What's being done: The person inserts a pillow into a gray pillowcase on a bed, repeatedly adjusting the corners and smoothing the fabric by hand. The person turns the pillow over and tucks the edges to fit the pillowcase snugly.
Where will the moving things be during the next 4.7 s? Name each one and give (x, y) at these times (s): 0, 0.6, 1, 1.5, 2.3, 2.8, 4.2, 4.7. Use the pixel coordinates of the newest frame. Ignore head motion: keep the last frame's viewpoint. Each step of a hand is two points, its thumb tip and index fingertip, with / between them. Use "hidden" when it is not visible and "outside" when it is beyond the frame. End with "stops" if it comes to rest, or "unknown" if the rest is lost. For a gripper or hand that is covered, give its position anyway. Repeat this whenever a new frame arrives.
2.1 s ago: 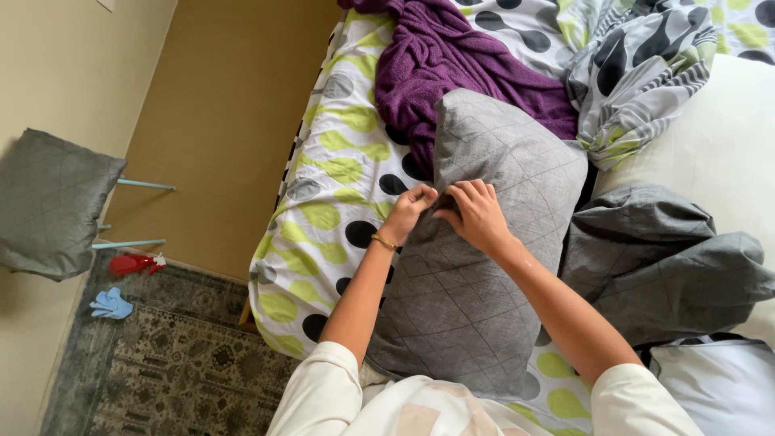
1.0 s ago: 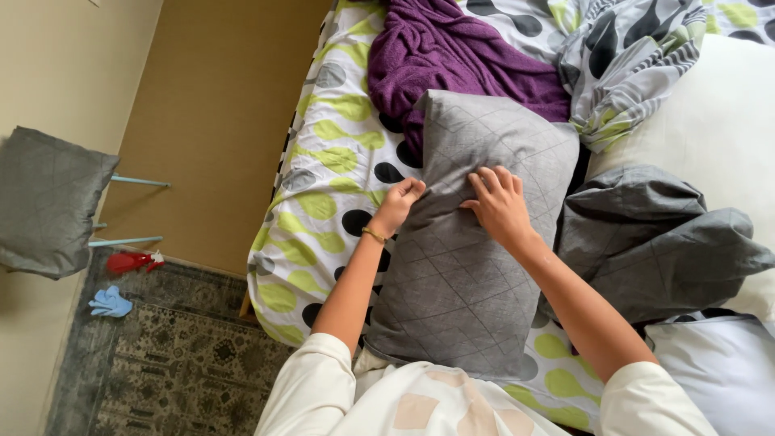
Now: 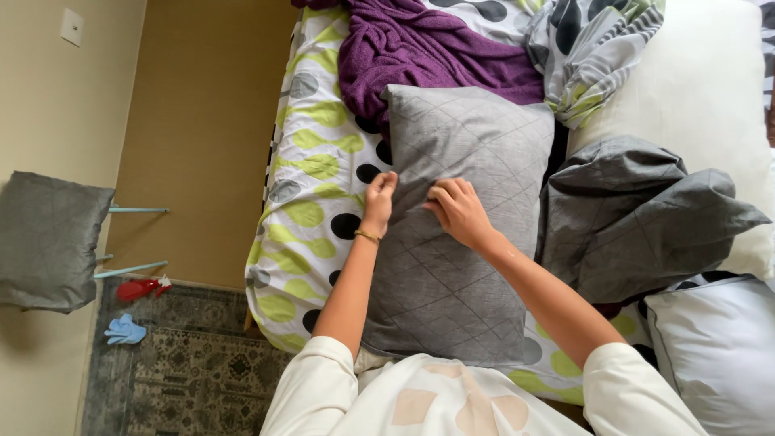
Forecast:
pillow in gray pillowcase: (458, 226) (470, 222) (468, 224) (451, 210) (455, 209) (458, 213) (453, 229) (454, 216)
left hand: (395, 173)/(400, 182) (417, 179)/(417, 184) (424, 188)/(424, 175) (403, 177)/(395, 166) (392, 174)/(392, 179) (410, 194)/(406, 194) (407, 228)/(402, 231) (391, 192)/(393, 193)
right hand: (423, 203)/(430, 195) (418, 186)/(424, 184) (422, 191)/(431, 188) (433, 189)/(440, 180) (408, 190)/(418, 162) (421, 190)/(430, 188) (457, 191)/(469, 179) (433, 153)/(458, 122)

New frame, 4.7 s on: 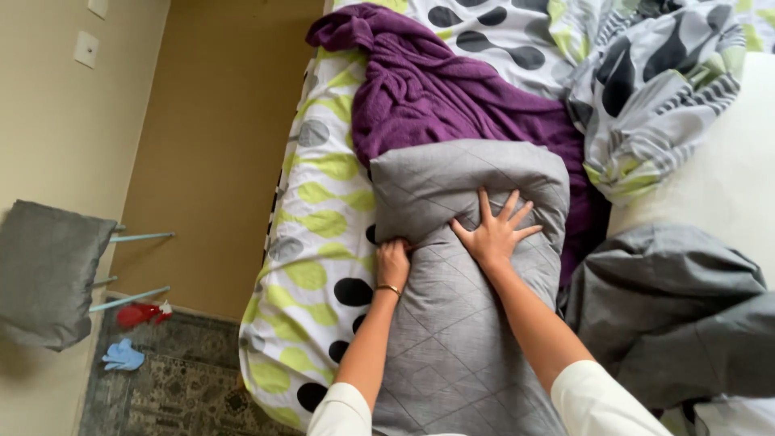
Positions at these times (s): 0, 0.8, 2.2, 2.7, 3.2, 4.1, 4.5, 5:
pillow in gray pillowcase: (466, 285) (465, 304) (472, 297) (487, 311) (493, 268) (449, 265) (455, 273) (465, 267)
left hand: (401, 245)/(404, 245) (412, 289)/(415, 291) (553, 363)/(544, 392) (520, 338)/(510, 307) (427, 244)/(413, 251) (380, 203)/(375, 205) (372, 201)/(369, 205) (372, 208)/(375, 213)
right hand: (449, 219)/(479, 187) (472, 282)/(477, 259) (531, 288)/(548, 262) (543, 282)/(548, 279) (567, 253)/(562, 253) (532, 206)/(535, 208) (531, 205)/(532, 205) (388, 209)/(393, 189)

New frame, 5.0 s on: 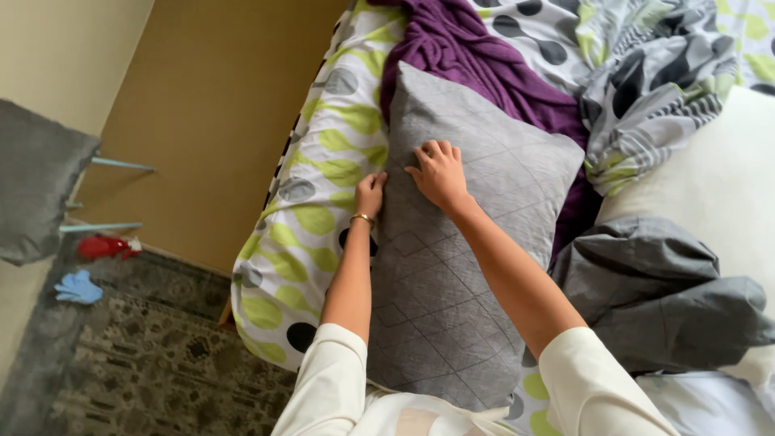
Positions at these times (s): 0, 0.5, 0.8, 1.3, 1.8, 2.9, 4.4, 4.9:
left hand: (385, 173)/(385, 179) (386, 178)/(387, 184) (391, 192)/(395, 195) (391, 205)/(394, 211) (404, 203)/(407, 206) (389, 230)/(392, 232) (401, 214)/(401, 214) (395, 241)/(394, 242)
right hand: (407, 171)/(415, 152) (401, 183)/(408, 160) (409, 187)/(414, 172) (403, 185)/(413, 181) (389, 170)/(396, 144) (419, 203)/(429, 177) (419, 212)/(426, 209) (401, 220)/(403, 217)

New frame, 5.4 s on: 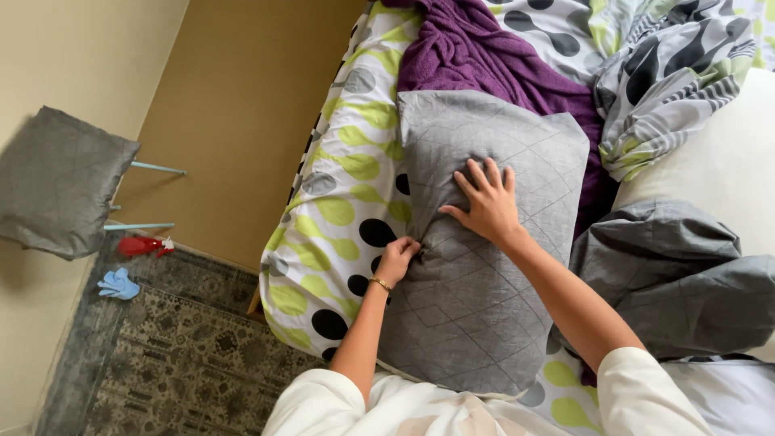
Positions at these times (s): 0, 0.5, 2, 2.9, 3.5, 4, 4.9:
pillow in gray pillowcase: (480, 242) (481, 228) (489, 251) (518, 265) (516, 251) (496, 227) (508, 257)
left hand: (417, 245)/(419, 247) (403, 232)/(405, 234) (411, 257)/(412, 260) (438, 217)/(438, 219) (549, 179)/(543, 155) (512, 196)/(517, 171) (515, 268)/(512, 237)
right hand: (443, 210)/(456, 175) (419, 195)/(424, 165) (419, 225)/(424, 205) (540, 254)/(554, 236) (535, 218)/(560, 190) (516, 197)/(544, 174) (520, 271)/(540, 246)

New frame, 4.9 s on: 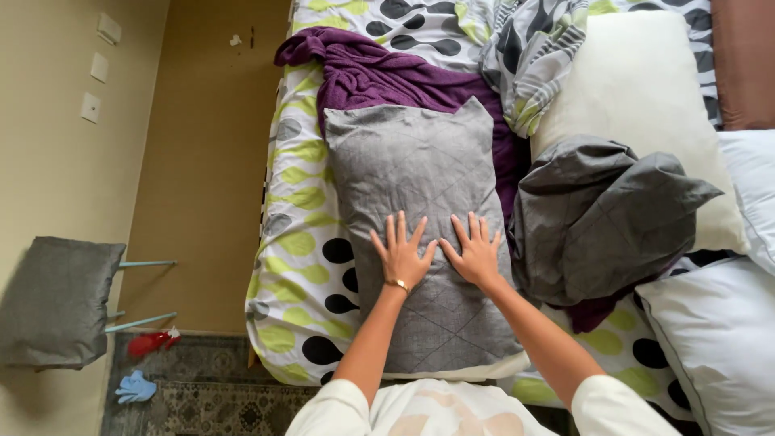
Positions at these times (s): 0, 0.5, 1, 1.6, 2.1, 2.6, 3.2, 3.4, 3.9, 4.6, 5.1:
pillow in gray pillowcase: (426, 236) (416, 229) (414, 223) (419, 227) (414, 210) (422, 229) (422, 239) (428, 246) (431, 249) (461, 265) (452, 259)
left hand: (435, 243)/(423, 219) (421, 253)/(409, 231) (420, 246)/(408, 229) (403, 179)/(385, 160) (406, 190)/(386, 171) (405, 196)/(384, 173) (427, 321)/(420, 289) (433, 375)/(435, 336) (430, 352)/(428, 352) (438, 352)/(441, 358) (453, 367)/(446, 367)
right hand: (440, 244)/(450, 218) (428, 251)/(449, 222) (423, 241)/(449, 215) (410, 200)/(431, 169) (417, 170)/(442, 142) (425, 194)/(437, 167) (448, 339)/(452, 306) (465, 369)/(467, 343) (491, 354)/(481, 346) (491, 383)/(488, 369) (505, 391)/(503, 375)

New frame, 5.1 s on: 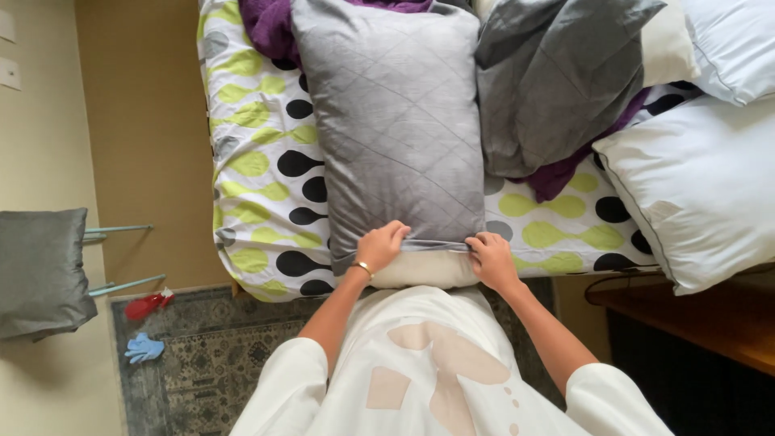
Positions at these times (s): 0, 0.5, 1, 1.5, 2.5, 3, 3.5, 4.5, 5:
pillow in gray pillowcase: (394, 131) (392, 115) (342, 28) (330, 23) (336, 35) (352, 21) (338, 29) (309, 77) outside
left hand: (409, 231)/(406, 237) (376, 212)/(378, 207) (328, 155)/(317, 142) (313, 108)/(313, 105) (322, 121)/(327, 122) (362, 119)/(354, 115) (347, 148)/(340, 132) (284, 200)/(289, 192) (309, 123)/(309, 116)
right hand: (471, 255)/(467, 241) (450, 201)/(455, 188) (328, 136)/(343, 115) (358, 132)/(341, 99) (364, 172)/(375, 145) (380, 84)/(385, 69) (388, 129)/(388, 118) (402, 187)/(393, 149) (361, 59)/(347, 42)

